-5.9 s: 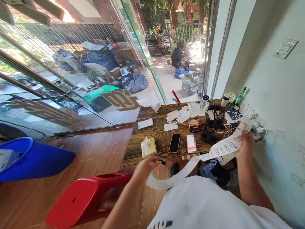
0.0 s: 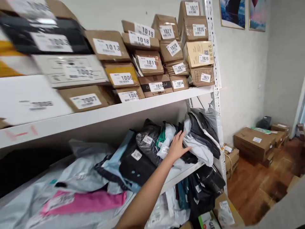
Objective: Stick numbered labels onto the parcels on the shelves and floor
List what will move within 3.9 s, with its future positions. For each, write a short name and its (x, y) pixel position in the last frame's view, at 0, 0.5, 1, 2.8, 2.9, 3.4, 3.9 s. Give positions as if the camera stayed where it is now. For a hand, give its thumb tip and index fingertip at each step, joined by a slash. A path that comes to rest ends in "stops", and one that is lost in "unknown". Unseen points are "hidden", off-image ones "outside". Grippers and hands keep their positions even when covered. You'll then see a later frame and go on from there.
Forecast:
long strip of numbered labels: hidden (230, 172) (210, 161) (217, 147) (213, 148) (207, 160) (204, 166)
white plastic mailer bag: (198, 146) (196, 141) (190, 137) (194, 140) (195, 137) (192, 131) (192, 131)
black plastic mailer bag: (205, 137) (205, 137) (200, 126) (203, 123) (203, 128) stops
left hand: (188, 147)/(187, 135) (198, 140)/(201, 138) (193, 142)/(195, 134) (198, 135)/(202, 135) (196, 137)/(199, 134) (183, 141)/(184, 142) (182, 140)/(186, 141)

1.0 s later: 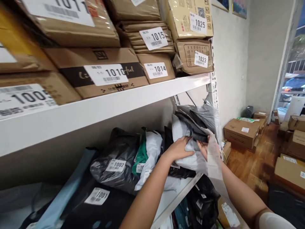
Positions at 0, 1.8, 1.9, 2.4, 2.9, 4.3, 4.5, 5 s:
long strip of numbered labels: (217, 175) (224, 156) (221, 159) (216, 180) (214, 190) (205, 194) (216, 184) (234, 171)
white plastic mailer bag: (187, 148) (191, 151) (192, 150) (190, 156) stops
number label 1012: hidden hidden hidden (201, 154) (197, 158) (184, 154) (186, 155) (186, 155)
number label 1013: hidden hidden hidden (207, 164) (202, 169) (193, 167) (204, 161) (206, 154)
left hand: (191, 153)/(191, 141) (193, 140)/(199, 138) (192, 144)/(195, 140) (177, 156)/(178, 157) (175, 155)/(181, 153) (181, 154)/(182, 156) (187, 140)/(187, 128) (189, 148)/(192, 150)
right hand: (209, 136)/(208, 138) (217, 130)/(215, 136) (212, 138)/(210, 141) (202, 150)/(204, 157) (200, 153)/(200, 161) (195, 167)/(201, 176) (207, 162)/(207, 162) (219, 140)/(222, 143)

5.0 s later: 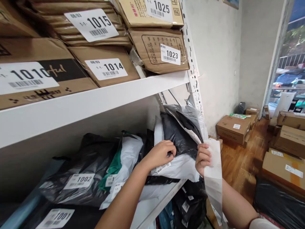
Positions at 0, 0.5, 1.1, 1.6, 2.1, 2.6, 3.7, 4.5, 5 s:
long strip of numbered labels: (214, 181) (199, 176) (193, 188) (191, 188) (192, 190) (210, 183) (197, 181) (205, 180) (200, 162)
black plastic mailer bag: (180, 139) (178, 139) (178, 136) (178, 136) (178, 136) (168, 133) stops
pale pinkish-white mailer bag: (190, 130) (190, 130) (190, 130) (190, 130) (190, 130) (185, 137) (180, 134) (188, 144) (180, 152)
number label 1013: (186, 164) (188, 156) (176, 153) (174, 146) (177, 147) hidden hidden hidden hidden
number label 1014: hidden hidden hidden (173, 156) (177, 157) (207, 147) (186, 145) (188, 143) (188, 143)
number label 1015: hidden hidden hidden hidden hidden (206, 160) (186, 156) (194, 160) (190, 141)
number label 1022: hidden hidden hidden hidden hidden hidden hidden (198, 169) (192, 150)
left hand: (169, 155)/(173, 159) (173, 148)/(172, 150) (177, 146)/(175, 150) (175, 146)/(173, 146) (175, 146)/(174, 147) (182, 152)/(180, 154) (185, 146)/(181, 148) (183, 136)/(189, 128) (179, 147)/(182, 149)
right hand: (201, 146)/(204, 150) (189, 153)/(188, 155) (179, 145)/(178, 151) (178, 147)/(175, 148) (181, 154)/(190, 164) (206, 150)/(204, 150) (187, 146)/(189, 154) (196, 161)/(196, 164) (193, 141)/(190, 145)

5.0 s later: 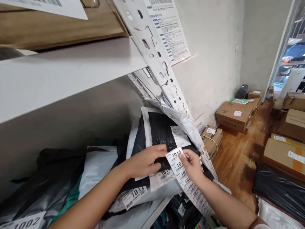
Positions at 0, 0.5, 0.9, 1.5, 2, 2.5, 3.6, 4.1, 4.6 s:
long strip of numbered labels: (188, 183) (182, 178) (184, 183) (199, 190) (240, 175) (222, 210) hidden hidden hidden
number label 1015: (175, 155) (172, 151) (171, 153) (173, 152) (176, 145) (176, 145) hidden hidden hidden
number label 1022: (178, 165) (175, 162) (174, 164) (182, 165) (241, 155) (214, 193) hidden hidden hidden
left hand: (160, 163)/(165, 165) (170, 149)/(166, 157) (170, 149)/(166, 156) (169, 149)/(171, 152) (168, 170)/(175, 156) (208, 195)/(209, 186) unknown
right hand: (178, 154)/(177, 156) (175, 151)/(179, 160) (174, 152)/(179, 161) (188, 167)/(197, 171) (238, 164)/(237, 163) (219, 197)/(228, 202) unknown

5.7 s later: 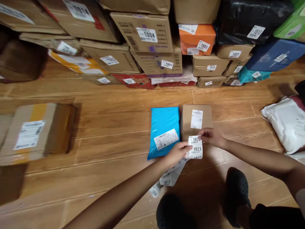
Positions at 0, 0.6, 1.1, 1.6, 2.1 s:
long strip of numbered labels: (179, 165) (174, 173) (179, 173) (175, 174) (170, 174)
number label 1022: (195, 139) (186, 161) (202, 146) hidden hidden
left hand: (196, 148)/(197, 146) (182, 169)/(179, 173) (175, 176)/(176, 178) (173, 169)/(174, 171) (172, 162)/(175, 166)
right hand: (197, 139)/(197, 138) (181, 162)/(184, 163) (203, 145)/(205, 147) (204, 140)/(207, 142) (174, 159)/(176, 156)

